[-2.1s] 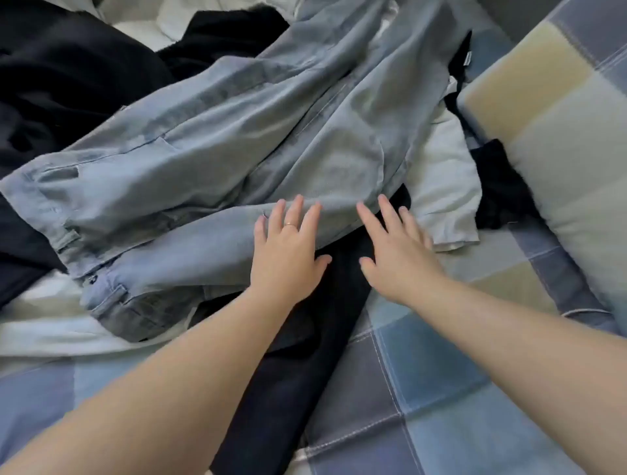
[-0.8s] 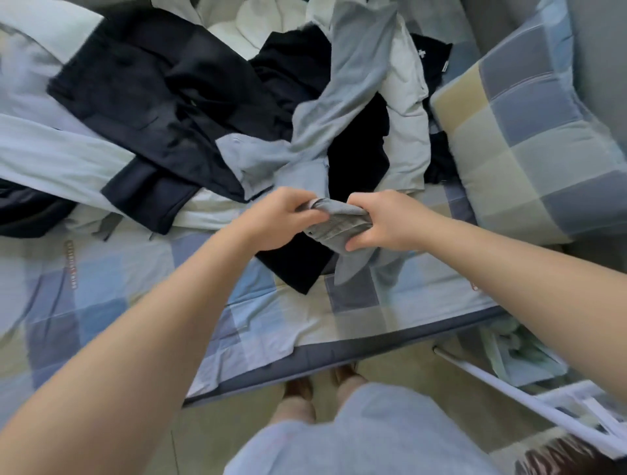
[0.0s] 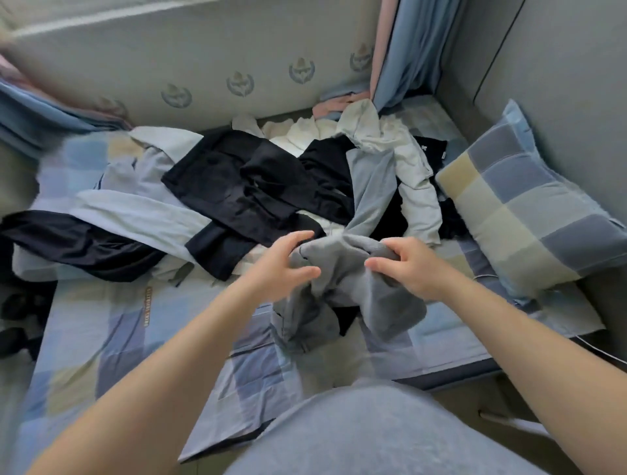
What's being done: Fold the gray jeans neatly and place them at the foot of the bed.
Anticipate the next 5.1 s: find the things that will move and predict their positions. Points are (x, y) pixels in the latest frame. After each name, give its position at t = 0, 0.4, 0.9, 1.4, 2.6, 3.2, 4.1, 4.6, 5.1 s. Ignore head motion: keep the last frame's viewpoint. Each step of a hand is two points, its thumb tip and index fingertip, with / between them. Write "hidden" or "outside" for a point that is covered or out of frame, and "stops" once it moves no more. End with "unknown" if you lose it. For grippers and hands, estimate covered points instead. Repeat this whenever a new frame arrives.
gray jeans: (343, 269) (275, 317) (218, 318) (225, 352) (210, 326) (194, 333) (219, 349) (175, 334) (175, 307)
left hand: (316, 267)/(311, 232) (261, 285)/(242, 293) (161, 270)/(161, 272) (236, 324)/(212, 341) (156, 247)/(162, 259) (174, 263)/(173, 283) (170, 295)/(184, 222) (112, 226)/(149, 250) (47, 205)/(77, 221)
right hand: (365, 263)/(394, 270) (276, 305)/(288, 300) (283, 310)/(293, 305) (261, 283)/(238, 279) (218, 292)/(221, 279) (211, 263)/(211, 259) (210, 245)/(213, 263) (226, 285)/(217, 289) (254, 317)/(252, 326)

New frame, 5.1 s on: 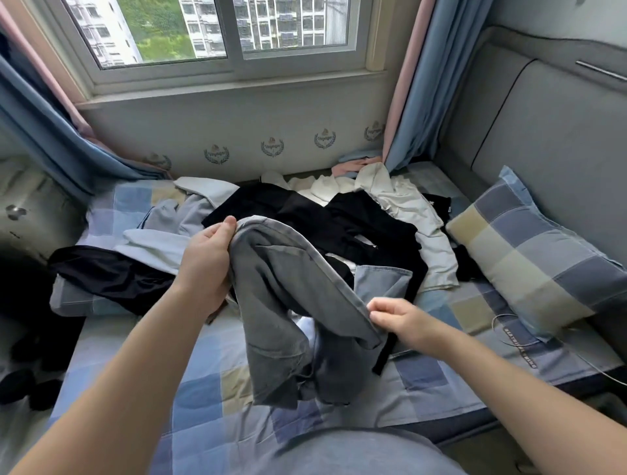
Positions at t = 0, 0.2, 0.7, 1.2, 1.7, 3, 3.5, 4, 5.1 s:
gray jeans: (313, 304) (346, 307) (377, 352) (322, 333) (377, 349) (365, 340) (367, 348) (365, 344) (319, 323)
left hand: (234, 216)/(257, 228) (288, 254)/(280, 244) (355, 255)/(344, 281) (280, 206)/(279, 234) (371, 334)/(354, 287) (296, 288)/(278, 288) (324, 271)/(325, 269) (355, 306)/(331, 240) (214, 303)/(224, 291)
right hand: (367, 317)/(366, 326) (370, 267)/(370, 277) (371, 305)/(374, 293) (374, 329)/(372, 328) (356, 278)/(357, 279) (390, 265)/(385, 265) (381, 302)/(383, 286) (379, 265)/(381, 271) (450, 256)/(433, 245)

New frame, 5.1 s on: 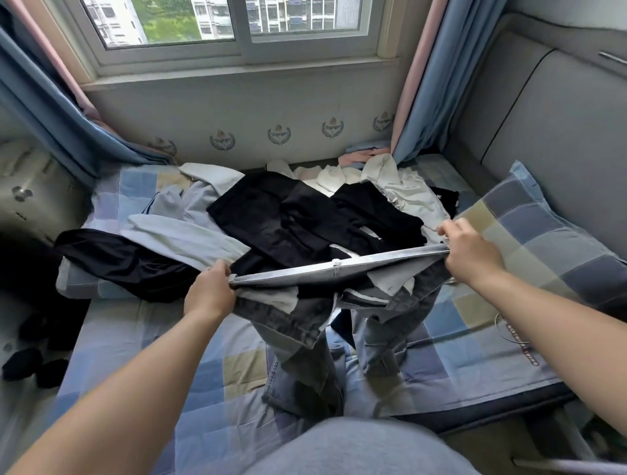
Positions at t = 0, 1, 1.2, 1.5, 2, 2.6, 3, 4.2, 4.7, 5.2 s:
gray jeans: (323, 313) (321, 311) (318, 311) (321, 298) (305, 206) (281, 97) (288, 37) (314, 25) (597, 4) (545, 128)
left hand: (219, 289)/(229, 278) (230, 272)/(227, 276) (222, 261)/(219, 267) (207, 222)/(212, 227) outside outside outside unknown
right hand: (459, 250)/(442, 239) (422, 254)/(423, 249) (417, 244)/(421, 245) (424, 221)/(415, 214) outside outside unknown

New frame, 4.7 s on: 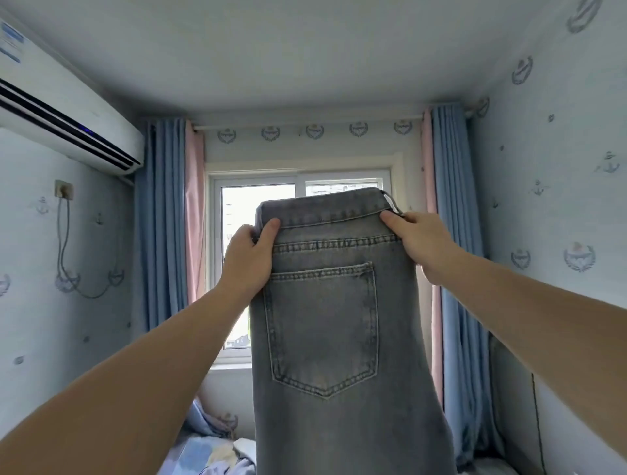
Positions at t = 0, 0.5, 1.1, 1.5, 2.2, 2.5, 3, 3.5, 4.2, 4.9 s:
gray jeans: (348, 392) (371, 425) outside outside outside outside outside outside outside outside
left hand: (273, 216)/(270, 237) (286, 257)/(280, 273) (283, 414)/(278, 420) (284, 464)/(278, 461) outside outside outside outside unknown
right hand: (381, 210)/(380, 227) (386, 239)/(395, 256) (333, 405)/(337, 412) (324, 455)/(327, 450) outside outside outside outside outside unknown

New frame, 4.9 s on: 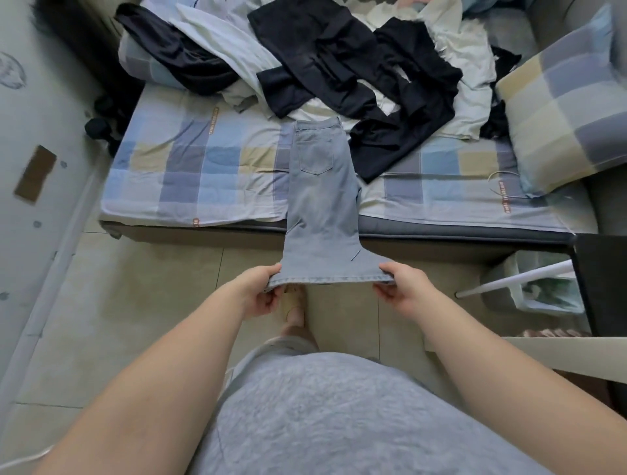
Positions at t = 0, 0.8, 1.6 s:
gray jeans: (323, 211) (319, 140) (322, 162)
left hand: (283, 269)/(284, 278) (283, 96)/(289, 95) (302, 149)/(286, 148)
right hand: (376, 268)/(379, 269) (355, 92)/(355, 93) (344, 154)/(354, 152)

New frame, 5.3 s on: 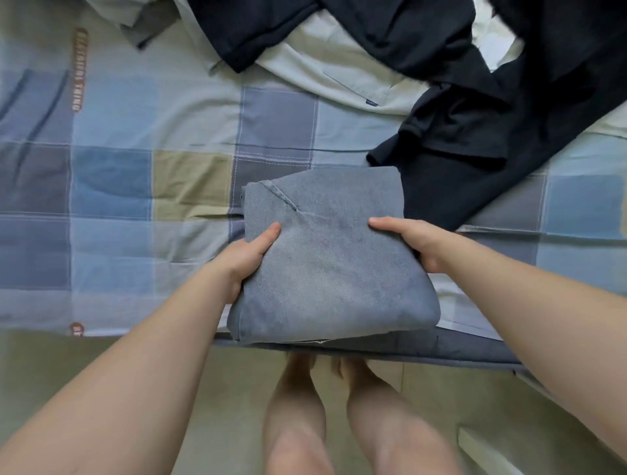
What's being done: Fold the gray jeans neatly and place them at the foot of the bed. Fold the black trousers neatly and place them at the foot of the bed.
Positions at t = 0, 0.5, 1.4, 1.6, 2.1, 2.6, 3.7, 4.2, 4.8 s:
gray jeans: (331, 257) (245, 286) outside outside outside outside outside hidden hidden
black trousers: (411, 34) (411, 34) (411, 34) (411, 34) (411, 34) (411, 34) (411, 34) (411, 34) outside
left hand: (284, 225)/(284, 244) (147, 260)/(160, 271) outside outside outside outside outside (390, 67)/(408, 27) (434, 58)/(447, 49)
right hand: (366, 227)/(365, 233) (299, 263)/(308, 238) outside outside outside outside unknown

